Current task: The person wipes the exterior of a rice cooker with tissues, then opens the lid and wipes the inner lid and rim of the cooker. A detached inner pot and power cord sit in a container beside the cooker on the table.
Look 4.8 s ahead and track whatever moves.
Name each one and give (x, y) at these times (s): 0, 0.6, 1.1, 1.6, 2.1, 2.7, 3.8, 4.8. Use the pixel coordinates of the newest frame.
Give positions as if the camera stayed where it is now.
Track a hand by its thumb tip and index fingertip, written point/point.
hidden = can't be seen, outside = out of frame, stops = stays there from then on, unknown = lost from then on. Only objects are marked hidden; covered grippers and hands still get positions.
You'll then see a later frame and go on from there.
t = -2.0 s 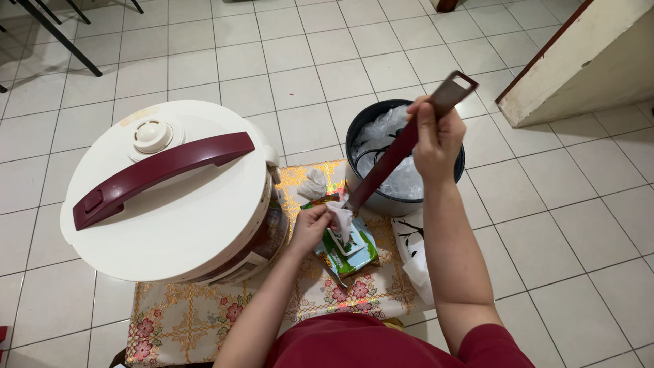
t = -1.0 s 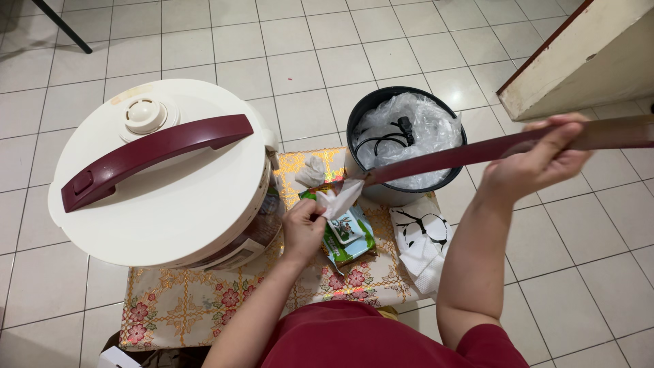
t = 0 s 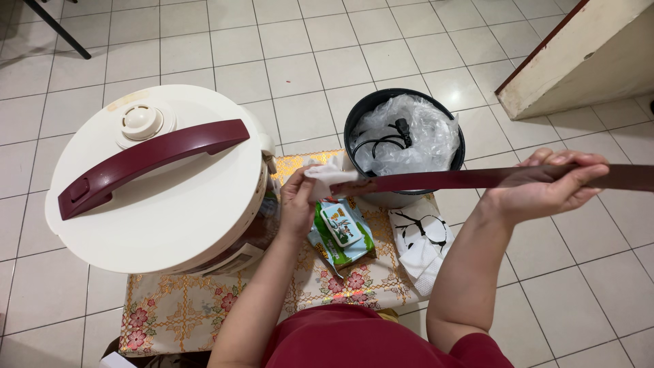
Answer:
long maroon and grey handle strip: (501, 178) (512, 176) (487, 205) (450, 228) (341, 253) (259, 283) stops
white wet wipe: (327, 179) (344, 196) (331, 201) (335, 216) (318, 229) (319, 228) (292, 244) (292, 244)
crumpled soiled white tissue: (310, 164) (310, 164) (310, 164) (310, 164) (310, 164) (302, 178) (276, 152) (270, 157)
left hand: (311, 174)/(318, 166) (335, 196)/(337, 192) (315, 196)/(316, 192) (328, 224)/(327, 224) (312, 233)/(310, 233) (307, 230)/(310, 223) (134, 178)/(122, 162) (151, 160)/(146, 131)
right hand: (608, 178)/(574, 166) (580, 172)/(546, 163) (599, 204)/(572, 197) (511, 214)/(493, 211) (395, 228)/(390, 229) (314, 186)/(310, 176) (277, 167)/(278, 160) (270, 168)/(274, 152)

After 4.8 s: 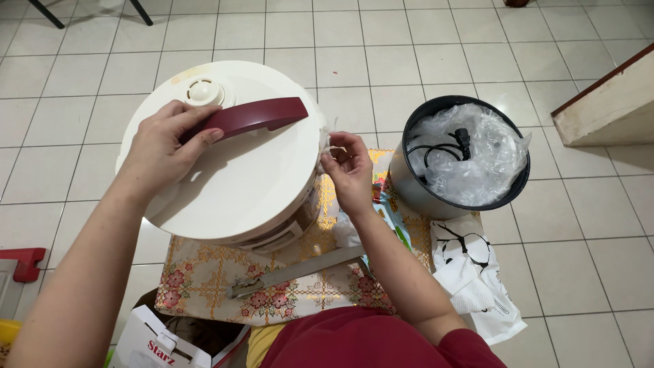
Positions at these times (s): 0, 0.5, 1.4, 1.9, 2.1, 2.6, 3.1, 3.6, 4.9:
crumpled soiled white tissue: (326, 146) (277, 221) (258, 237) (309, 184) (288, 206) (285, 225) (310, 205) (287, 221) (249, 242)
left hand: (222, 135)/(220, 107) (221, 133)/(216, 108) (227, 136)/(220, 109) (230, 135)/(222, 111) (231, 137)/(222, 112) (231, 137)/(221, 111) (230, 137)/(220, 111) (270, 252)/(268, 239) (244, 249)/(242, 244)
right hand: (324, 157)/(330, 142) (273, 238)/(272, 227) (258, 245)/(252, 238) (310, 197)/(311, 191) (281, 221)/(280, 213) (286, 228)/(283, 225) (304, 211)/(309, 208) (274, 237)/(290, 229) (218, 149)/(189, 131)

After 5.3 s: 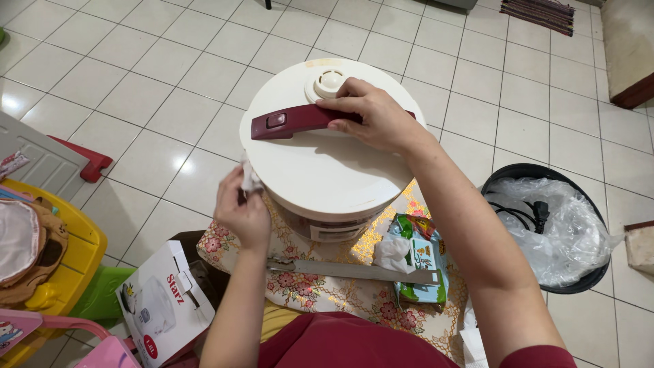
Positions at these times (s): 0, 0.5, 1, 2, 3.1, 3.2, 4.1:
crumpled soiled white tissue: (249, 177) (293, 209) (245, 161) (245, 169) (245, 167) (248, 172) (368, 219)
left hand: (252, 176)/(251, 170) (304, 221)/(297, 210) (248, 174)/(252, 157) (247, 179)/(250, 168) (251, 181)/(249, 164) (256, 180)/(258, 173) (360, 229)/(358, 224)

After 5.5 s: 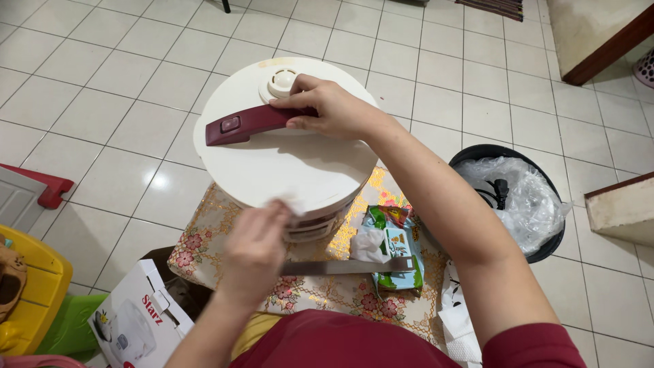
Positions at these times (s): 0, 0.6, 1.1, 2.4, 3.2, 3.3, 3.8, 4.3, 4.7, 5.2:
crumpled soiled white tissue: (286, 204) (375, 171) (291, 202) (372, 150) (302, 218) (307, 218) (344, 199) (274, 218) (322, 214) (304, 222)
left hand: (274, 229)/(282, 208) (374, 201)/(374, 191) (282, 230)/(292, 202) (376, 182)/(377, 171) (297, 232)/(299, 219) (299, 234)/(304, 219) (340, 224)/(341, 202) (270, 230)/(273, 220) (318, 230)/(320, 216) (299, 234)/(303, 224)
right hand: (289, 128)/(271, 104) (290, 126)/(272, 102) (289, 129)/(271, 103) (430, 185)/(417, 172) (408, 214)/(397, 201) (402, 215)/(391, 203) (400, 218)/(389, 208) (398, 183)/(395, 162) (337, 132)/(323, 122) (338, 132)/(323, 124)

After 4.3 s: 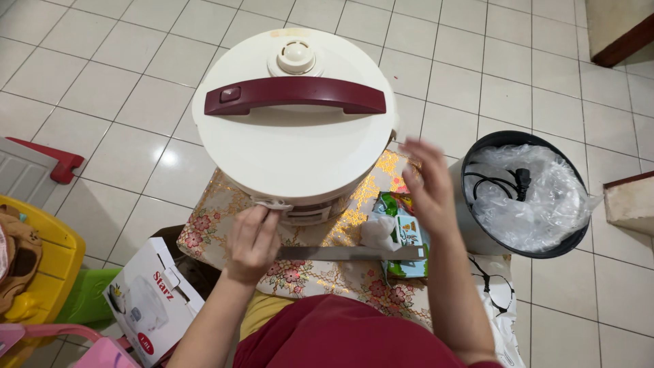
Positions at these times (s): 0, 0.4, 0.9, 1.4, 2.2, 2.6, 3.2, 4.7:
crumpled soiled white tissue: (273, 204) (323, 202) (304, 209) (316, 206) (387, 219) (382, 223) (366, 177) (379, 148)
left hand: (269, 216)/(272, 206) (318, 218)/(321, 203) (299, 222)/(303, 211) (313, 216)/(316, 206) (378, 219)/(383, 206) (386, 234)/(387, 206) (309, 95)/(290, 46) (317, 109)/(290, 72)
right hand: (405, 170)/(402, 148) (341, 114)/(325, 102) (342, 114)/(325, 105) (340, 120)/(325, 108) (386, 226)/(386, 202) (376, 228)/(386, 211) (354, 206)/(356, 186) (373, 164)/(373, 158)

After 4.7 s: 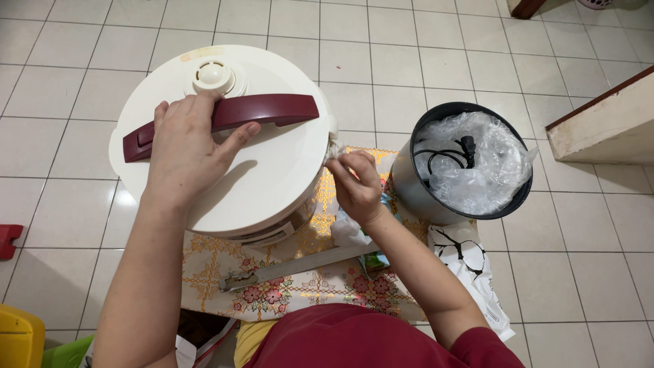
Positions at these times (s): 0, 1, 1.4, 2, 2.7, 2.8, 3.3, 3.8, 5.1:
crumpled soiled white tissue: (334, 149) (324, 176) (332, 148) (323, 172) (330, 157) (332, 148) (317, 179) (349, 166) (316, 175)
left hand: (259, 128)/(222, 95) (262, 134)/(223, 94) (262, 135)/(222, 95) (262, 135)/(223, 95) (264, 135)/(223, 94) (264, 135)/(222, 96) (261, 134)/(216, 101) (260, 142)/(220, 96) (259, 143)/(218, 96)
right hand: (333, 167)/(330, 161) (325, 191)/(316, 189) (333, 164)/(329, 159) (322, 190)/(316, 187) (334, 172)/(324, 168) (333, 166)/(326, 162) (313, 199)/(309, 193) (353, 180)/(366, 174) (321, 189)/(321, 181)

